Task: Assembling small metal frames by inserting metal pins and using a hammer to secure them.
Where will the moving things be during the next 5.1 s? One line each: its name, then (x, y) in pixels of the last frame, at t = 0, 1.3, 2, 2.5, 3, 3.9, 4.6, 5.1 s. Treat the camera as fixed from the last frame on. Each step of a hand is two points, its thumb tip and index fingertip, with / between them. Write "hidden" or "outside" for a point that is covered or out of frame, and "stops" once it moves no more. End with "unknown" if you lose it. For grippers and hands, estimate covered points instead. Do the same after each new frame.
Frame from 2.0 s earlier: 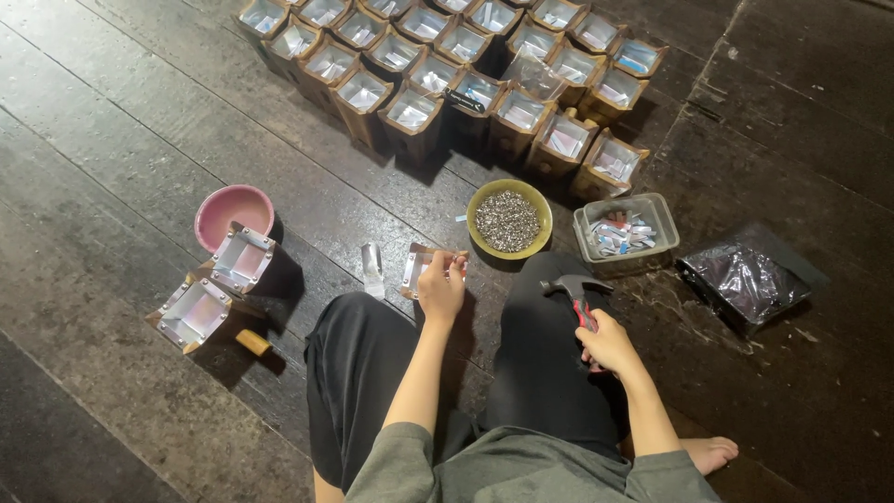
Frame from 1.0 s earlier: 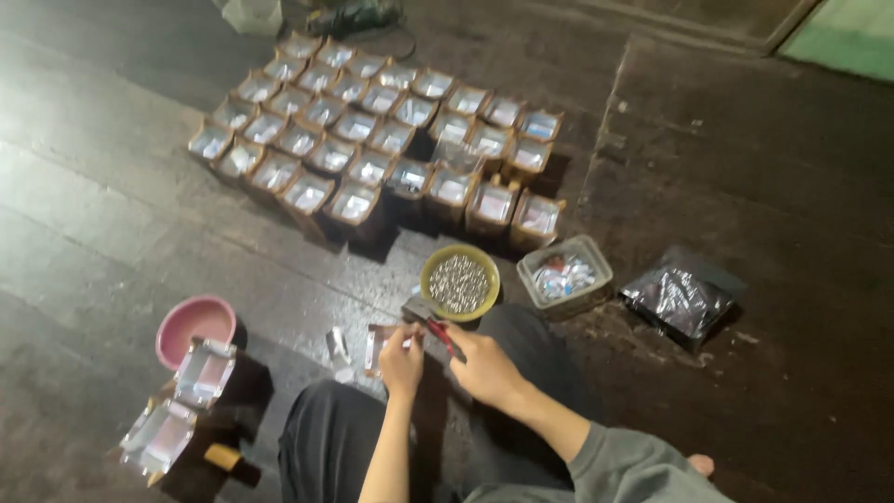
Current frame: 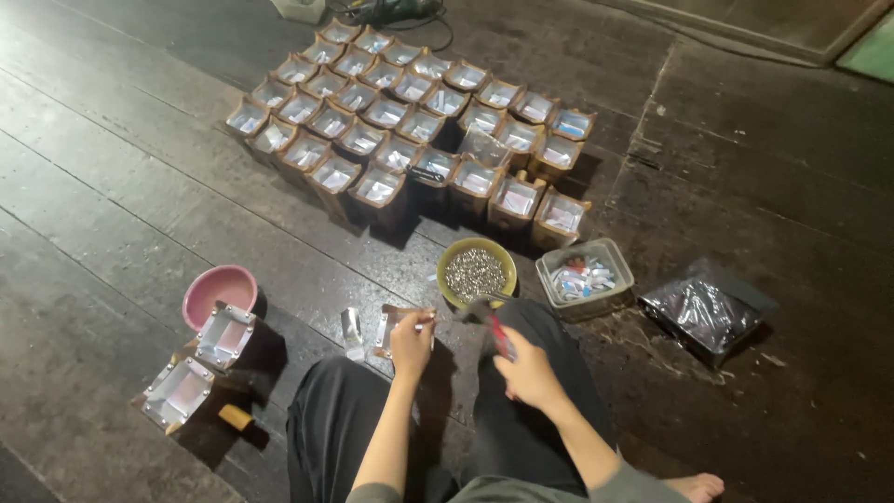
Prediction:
red-handled claw hammer: (497, 333) (524, 366) stops
wooden box with square metal frame: (404, 333) (420, 333) (423, 336) (421, 335) (424, 335) stops
left hand: (433, 322)/(431, 321) (442, 327)/(412, 314) (439, 329)/(414, 316) stops
right hand: (499, 364)/(499, 333) (485, 291)/(487, 289) (432, 305)/(432, 307) (495, 284)/(496, 284) (495, 284)/(496, 284) (500, 283)/(496, 280) (471, 297)/(462, 291) (466, 305)/(456, 301)

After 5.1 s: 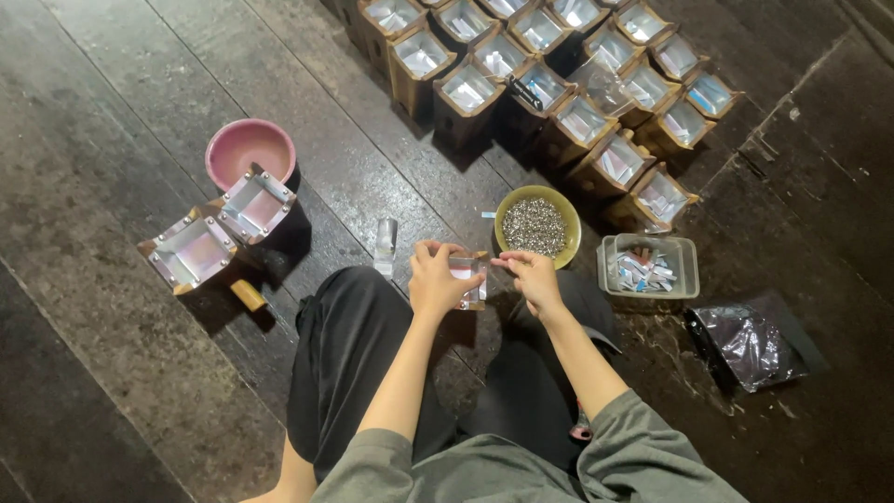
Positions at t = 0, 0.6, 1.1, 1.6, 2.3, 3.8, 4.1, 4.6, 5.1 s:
red-handled claw hammer: (580, 391) (580, 391) (580, 391) (580, 391) (555, 301) (579, 322) (590, 357) (599, 360) (599, 360)
left hand: (482, 280)/(458, 257) (484, 281)/(461, 259) (487, 281)/(462, 258) (487, 281)/(460, 259) (488, 284)/(463, 260) (495, 291)/(446, 239) (483, 309)/(470, 242) (447, 311)/(501, 269) (446, 290)/(451, 271)
right hand: (510, 263)/(501, 255) (494, 266)/(505, 262) (492, 266)/(503, 269) (588, 332)/(611, 349) (543, 326)/(548, 299) (568, 346)/(574, 323) (576, 381)/(589, 367) (490, 320)/(479, 300) (466, 325)/(463, 311)

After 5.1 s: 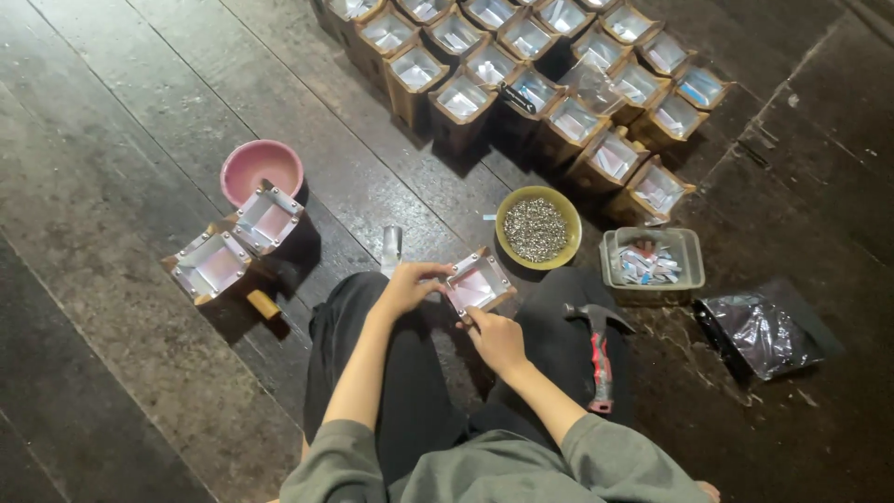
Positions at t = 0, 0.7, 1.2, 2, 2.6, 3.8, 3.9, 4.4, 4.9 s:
red-handled claw hammer: (599, 349) (599, 349) (599, 349) (599, 342) (469, 310) (612, 361) stops
left hand: (448, 293)/(451, 274) (445, 287)/(448, 275) (488, 346)/(501, 345) (438, 279)/(441, 278) (436, 283)/(442, 281) (447, 280)/(448, 262) (446, 281)/(444, 262) (442, 275)/(443, 266) (427, 283)/(439, 279)
right hand: (469, 327)/(466, 313) (474, 348)/(473, 311) (490, 326)/(480, 304) (593, 363)/(595, 354) (485, 335)/(481, 306) unknown

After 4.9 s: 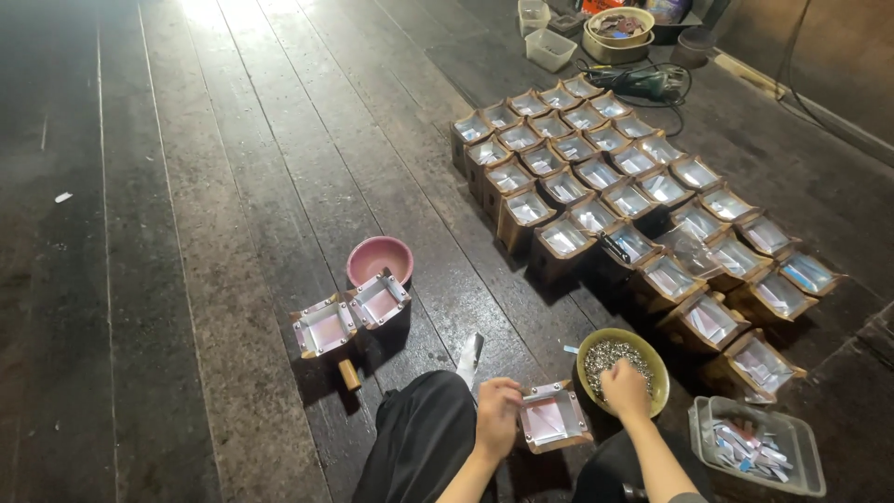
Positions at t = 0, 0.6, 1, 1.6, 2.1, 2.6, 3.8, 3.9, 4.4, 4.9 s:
red-handled claw hammer: outside outside outside outside outside (657, 472) (611, 441) (659, 473) outside outside
left hand: (512, 401)/(524, 399) (521, 404)/(515, 390) (522, 404)/(516, 387) (529, 401)/(508, 389) (542, 423)/(506, 396) (545, 434)/(515, 382) (547, 433)/(512, 385) (550, 425)/(518, 390) (568, 407)/(559, 392) (557, 412)/(556, 396)
right hand: (611, 374)/(614, 381) (564, 391)/(557, 388) (531, 404)/(528, 409) (519, 403)/(523, 405) (609, 447)/(613, 452) outside/(642, 499) (607, 484)/(612, 457) outside/(652, 485) outside outside

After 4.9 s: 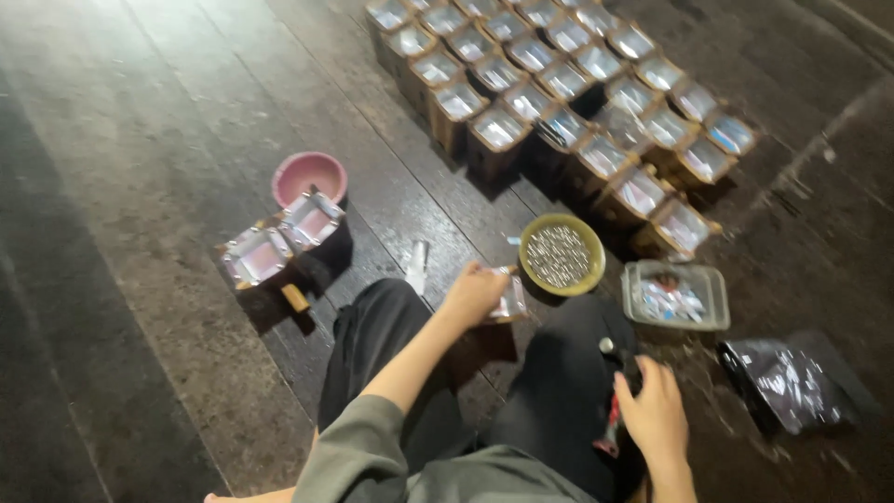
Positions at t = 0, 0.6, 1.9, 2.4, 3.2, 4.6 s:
red-handled claw hammer: (616, 391) (625, 383) stops
wooden box with square metal frame: (497, 295) (493, 293) (495, 295) (497, 297) (478, 289) (481, 283)
left hand: (499, 299)/(496, 285) (490, 320)/(473, 313) (490, 324)/(477, 323) (493, 322)/(479, 320) (477, 278)/(480, 283) (507, 280)/(506, 275)
right hand: (617, 381)/(636, 365) (509, 315)/(502, 307) (511, 323)/(510, 317) (502, 318)/(528, 318) (501, 295)/(508, 275) (608, 405)/(623, 402)

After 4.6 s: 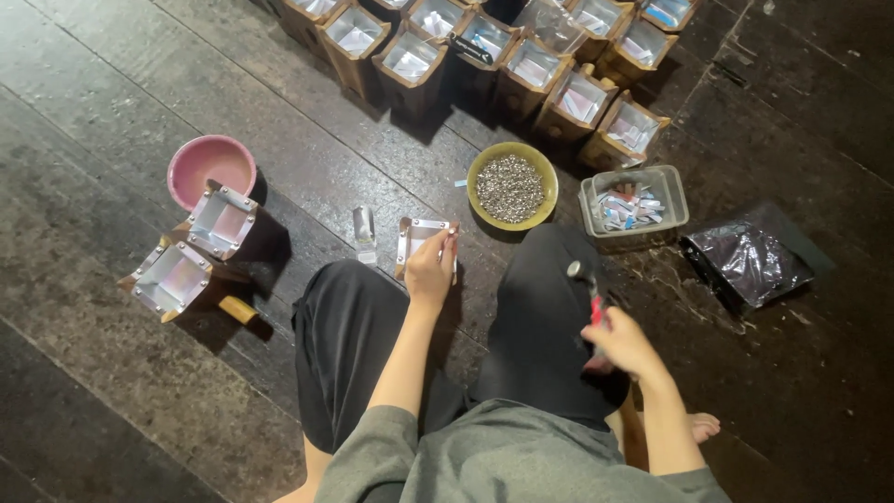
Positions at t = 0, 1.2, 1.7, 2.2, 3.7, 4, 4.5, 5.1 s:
red-handled claw hammer: (595, 307) (517, 261) (589, 313) (585, 318) hidden hidden hidden (573, 300)
left hand: (452, 238)/(451, 233) (454, 245)/(454, 238) outside/(509, 499) unknown
right hand: (581, 333)/(595, 325) (515, 285)/(523, 251) (586, 339)/(593, 317) (583, 327)/(608, 324) (509, 206)/(514, 203) (504, 205)/(504, 202) (509, 200)/(512, 199) (511, 186)/(515, 190)

